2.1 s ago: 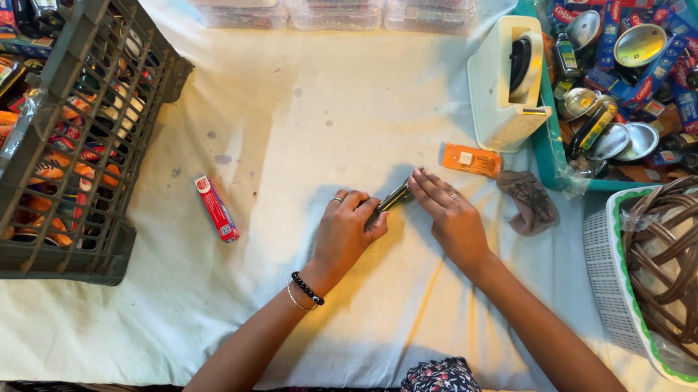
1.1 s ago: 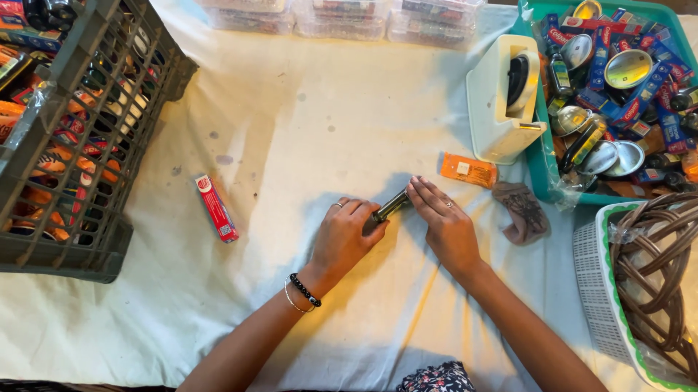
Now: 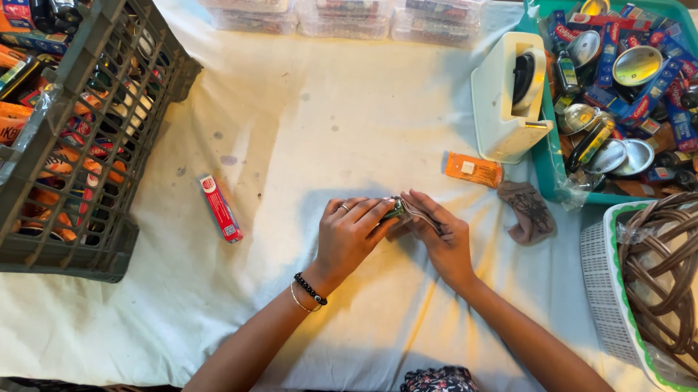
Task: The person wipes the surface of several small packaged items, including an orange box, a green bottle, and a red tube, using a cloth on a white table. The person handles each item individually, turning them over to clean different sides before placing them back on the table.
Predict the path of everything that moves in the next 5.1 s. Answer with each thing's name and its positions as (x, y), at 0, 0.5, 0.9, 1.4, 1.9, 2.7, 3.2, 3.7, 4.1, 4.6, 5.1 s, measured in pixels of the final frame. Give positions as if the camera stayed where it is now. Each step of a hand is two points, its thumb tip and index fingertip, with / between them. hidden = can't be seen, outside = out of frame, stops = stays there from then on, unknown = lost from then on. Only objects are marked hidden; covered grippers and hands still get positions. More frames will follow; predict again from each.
small dark green bottle: (390, 212) (388, 209) (370, 212) (382, 213) (387, 210) (393, 210) (392, 213) (386, 224) (392, 221) (388, 228) (401, 226)
small pinkish folded cloth: (417, 216) (417, 219) (443, 209) (414, 217) (428, 189) (416, 203) (423, 213) stops
left hand: (392, 219)/(389, 202) (385, 218)/(386, 200) (372, 226)/(347, 194) (370, 206)/(368, 205) (381, 223)/(381, 202) (376, 223)/(392, 202) (386, 234)/(394, 210) (386, 234)/(383, 218) (391, 232)/(384, 226) (390, 236)/(380, 221) (395, 248)/(391, 233)
right hand: (415, 219)/(413, 194) (417, 218)/(414, 191) (451, 190)/(440, 177) (420, 216)/(413, 202) (442, 194)/(429, 174) (417, 214)/(405, 199) (416, 215)/(411, 199) (415, 219)/(409, 204) stops

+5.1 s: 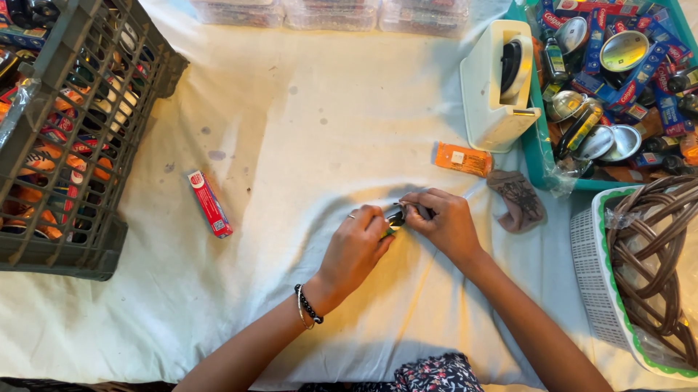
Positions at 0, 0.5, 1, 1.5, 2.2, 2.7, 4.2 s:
small dark green bottle: (392, 219) (400, 219) (385, 230) (444, 159) (436, 162) stops
red and blue toothpaste box: (209, 204) (209, 204) (209, 204) (230, 194) (402, 211) (394, 194) (385, 201)
small pinkish folded cloth: (418, 209) (435, 186) (428, 220) (468, 178) (435, 176) (386, 207) (409, 182)
left hand: (388, 241)/(384, 226) (383, 252)/(385, 252) (362, 225)/(372, 223) (266, 186)/(263, 163) (367, 220)/(371, 195) (370, 222)/(364, 206) (372, 222)/(363, 205)
right hand: (411, 209)/(405, 198) (439, 180)/(429, 172) (414, 236)/(410, 214) (453, 176)/(464, 159) (442, 187)/(435, 170) (407, 219)/(388, 202) (423, 201)/(407, 184)

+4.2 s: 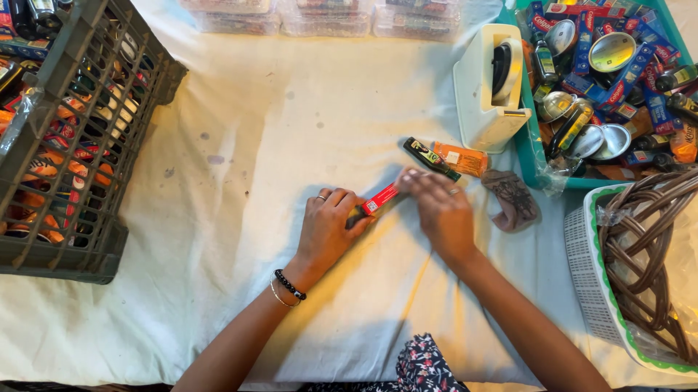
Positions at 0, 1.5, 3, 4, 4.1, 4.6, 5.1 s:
small pinkish folded cloth: (406, 180) (377, 204) (375, 209) (401, 180) (379, 195) (389, 181) (390, 179)
left hand: (369, 220)/(361, 203) (366, 221)/(359, 203) (368, 218)/(368, 181) (361, 208)/(360, 195) (360, 208)/(360, 189) (370, 209)/(360, 169) (370, 210)/(367, 178)
right hand: (420, 198)/(404, 181) (398, 214)/(377, 203) (394, 219)/(372, 211) (410, 194)/(388, 179) (399, 205)/(377, 194) (406, 201)/(387, 183) (410, 196)/(397, 169)

